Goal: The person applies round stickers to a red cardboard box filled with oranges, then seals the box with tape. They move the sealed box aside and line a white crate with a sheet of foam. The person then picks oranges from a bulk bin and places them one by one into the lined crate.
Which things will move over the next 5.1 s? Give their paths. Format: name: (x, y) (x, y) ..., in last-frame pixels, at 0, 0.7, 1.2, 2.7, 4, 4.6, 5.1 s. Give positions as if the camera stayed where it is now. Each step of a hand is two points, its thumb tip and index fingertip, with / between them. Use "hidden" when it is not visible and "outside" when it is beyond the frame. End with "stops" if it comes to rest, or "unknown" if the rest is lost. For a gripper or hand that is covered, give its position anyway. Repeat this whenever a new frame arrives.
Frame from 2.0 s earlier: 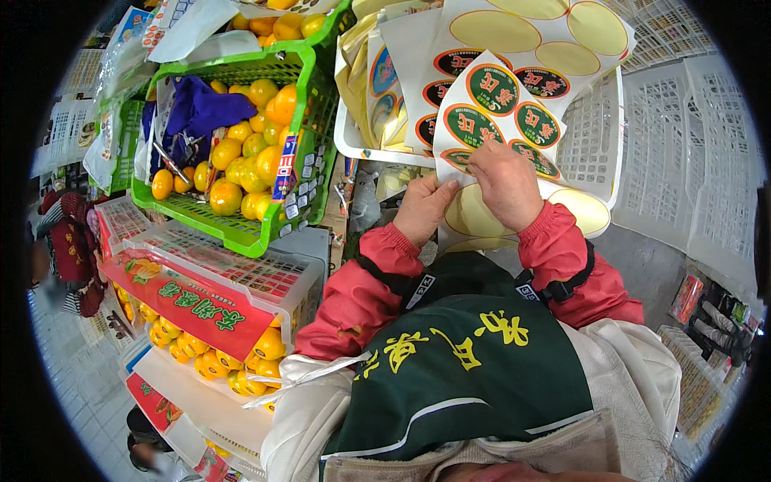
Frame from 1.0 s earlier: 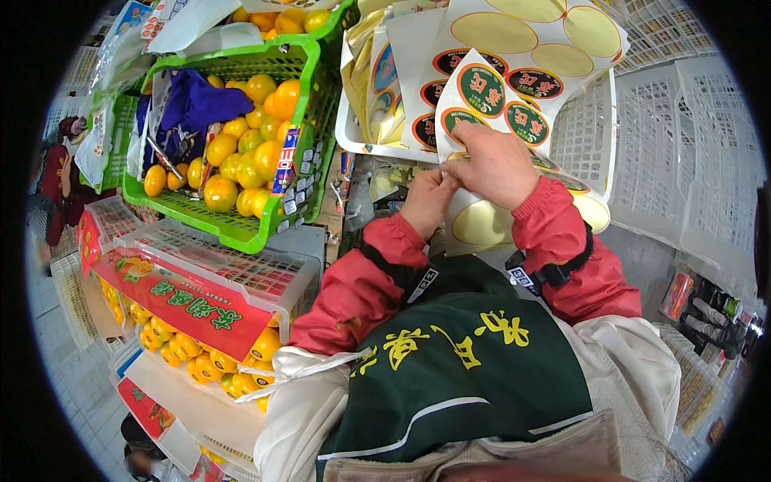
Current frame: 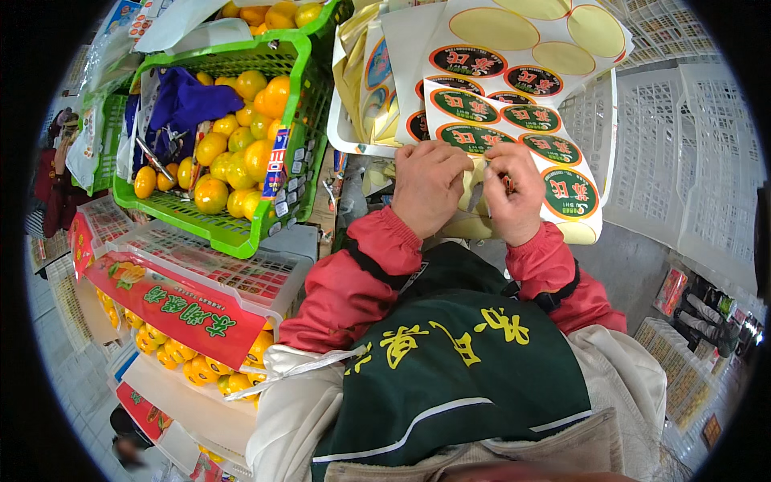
green oval brand sticker: hidden (488, 198) (557, 256) (129, 343) (135, 310) stops
left hand: (462, 176)/(466, 162) (469, 182)/(472, 174) (476, 244)/(467, 142) (172, 461)/(143, 456) (177, 332)/(166, 324) (165, 334)/(143, 335) (169, 323)/(144, 324)
right hand: (490, 170)/(493, 168) (500, 177)/(496, 163) (597, 239)/(594, 227) (97, 337)/(98, 338) (137, 302)/(134, 300) (140, 302)/(138, 301) (141, 305)/(142, 305)

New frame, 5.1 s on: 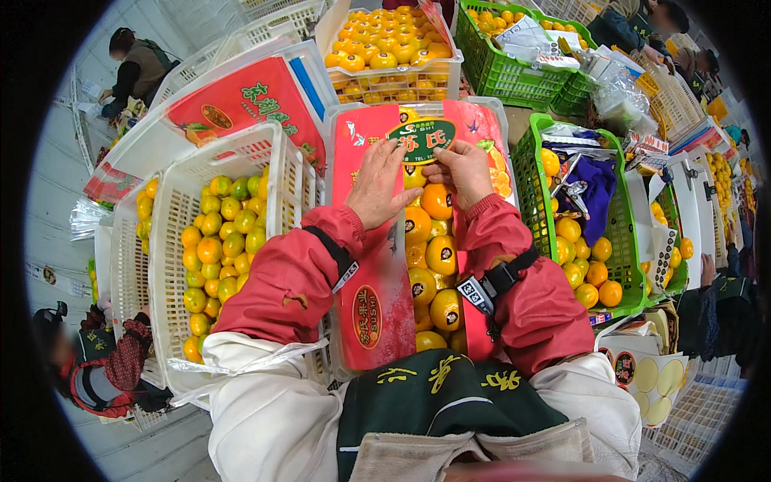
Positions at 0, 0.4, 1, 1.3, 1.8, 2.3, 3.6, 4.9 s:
white sheet of green oval stickers: hidden hidden hidden hidden hidden hidden (609, 435) (600, 418)
green oval brand sticker: (420, 140) (420, 138) (427, 139) (426, 137) (421, 121) (423, 140) (434, 150) (434, 150)
crate of oranges with red cardboard flaps: (422, 235) (422, 235) (422, 235) (422, 235) (425, 228) (422, 237) (446, 251) (446, 251)
left hand: (414, 189)/(404, 144) (419, 191)/(403, 143) (433, 170)/(435, 132) (427, 156)/(436, 128) (418, 146)/(422, 123) (433, 161)/(445, 137) (466, 240)/(500, 195) (560, 429)/(585, 411)
right hand: (437, 149)/(433, 147) (446, 147)/(441, 152) (453, 143)/(450, 155) (454, 144)/(450, 155) (470, 170)/(482, 136) (444, 187)/(459, 146) (572, 450)/(577, 431) (576, 441)/(581, 440)

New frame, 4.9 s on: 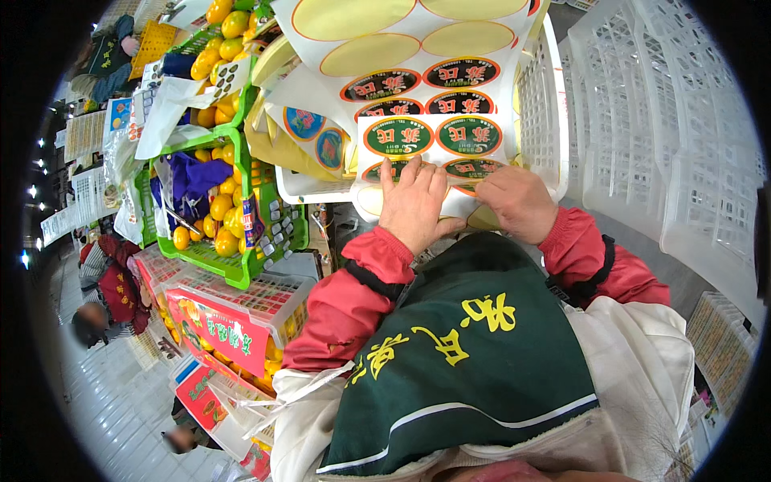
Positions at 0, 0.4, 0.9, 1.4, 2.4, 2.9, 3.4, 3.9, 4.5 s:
left hand: (457, 222)/(442, 170) (458, 223)/(445, 168) (469, 234)/(463, 177) (464, 239)/(463, 178) (464, 237)/(467, 175) (466, 237)/(471, 180) (464, 240)/(470, 183) (463, 242)/(472, 188) (461, 251)/(471, 199)
right hand: (490, 202)/(488, 196) (495, 203)/(490, 194) (497, 194)/(491, 190) (491, 188)/(492, 186) (491, 174)/(493, 169) (492, 177)/(493, 172) (494, 171)/(498, 166) (495, 166)/(501, 166) (505, 137)/(506, 141)

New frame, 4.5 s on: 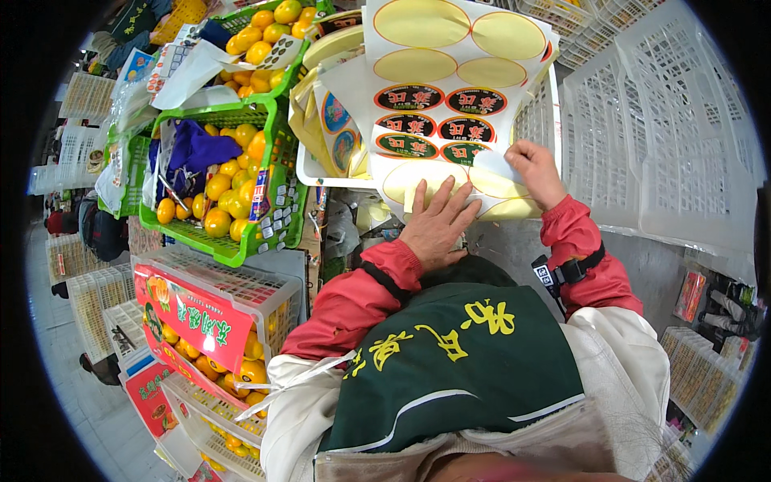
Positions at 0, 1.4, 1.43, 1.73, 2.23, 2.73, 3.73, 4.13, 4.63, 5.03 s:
green oval brand sticker: (496, 165) (234, 375) (230, 380) (178, 412) (199, 403) (218, 384) (221, 381) stops
left hand: (460, 254)/(478, 203) (267, 291)/(259, 284) (262, 301)/(254, 295) (220, 363)/(196, 354) (220, 388)/(221, 386) (234, 371)/(226, 372) (232, 370)/(228, 382) (219, 368)/(194, 374) (220, 350)/(187, 338) (225, 336)/(194, 316)
right hand: (510, 154)/(509, 158) (257, 297)/(214, 294) (243, 306)/(211, 306) (191, 359)/(184, 363) (204, 356)/(202, 354) (233, 339)/(228, 333) (237, 335)/(230, 328) (237, 330)/(233, 324) (239, 333)/(235, 327) (239, 336)/(234, 331)

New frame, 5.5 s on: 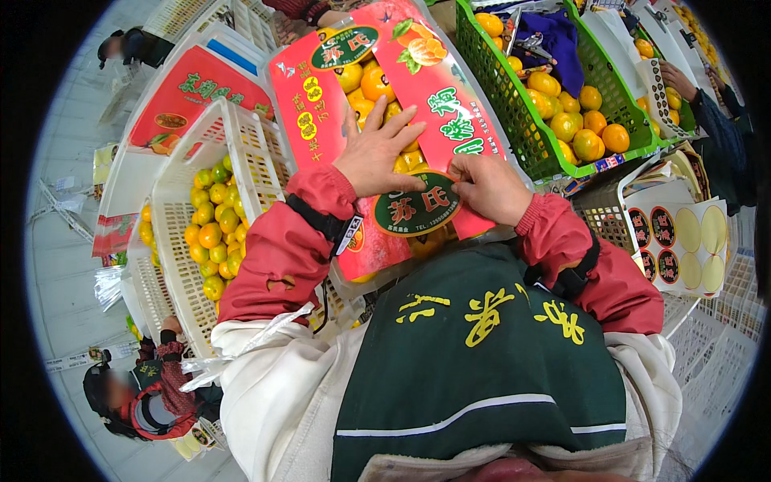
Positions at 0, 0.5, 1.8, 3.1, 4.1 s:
small white square label: hidden hidden hidden (566, 203) (524, 259)
left hand: (417, 186)/(421, 125) (421, 190)/(422, 125) (475, 242)/(483, 158) (531, 265)/(561, 231) (523, 265)/(520, 267)
right hand: (459, 188)/(460, 180) (454, 187)/(462, 174) (576, 234)/(575, 234) (577, 203)/(574, 203) (569, 156)/(568, 159)

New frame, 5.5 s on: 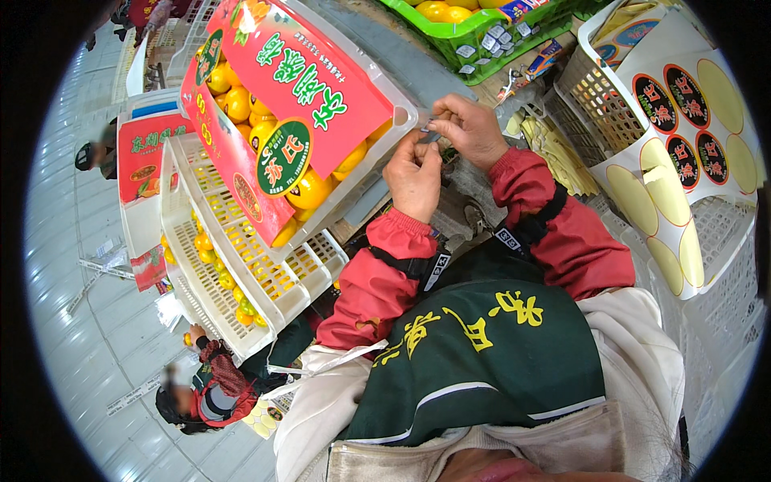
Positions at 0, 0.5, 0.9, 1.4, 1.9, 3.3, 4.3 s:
green oval brand sticker: (284, 157) (284, 157) (284, 157) (359, 107) (342, 99) (392, 218) (443, 275)
crate of oranges with red cardboard flaps: (283, 114) (283, 114) (283, 114) (319, 90) (310, 93) (381, 224) (415, 243)
left hand: (434, 146)/(428, 134) (356, 241)/(367, 207) (334, 243)/(352, 199) (349, 197)/(350, 178) (318, 209)/(326, 188) (388, 262)/(396, 253) (425, 316)/(439, 310)
right hand: (431, 126)/(439, 113) (478, 120)/(484, 118) (251, 49)/(252, 38) outside (230, 18)/(243, 19) (400, 279)/(410, 272) (407, 265)/(418, 261)

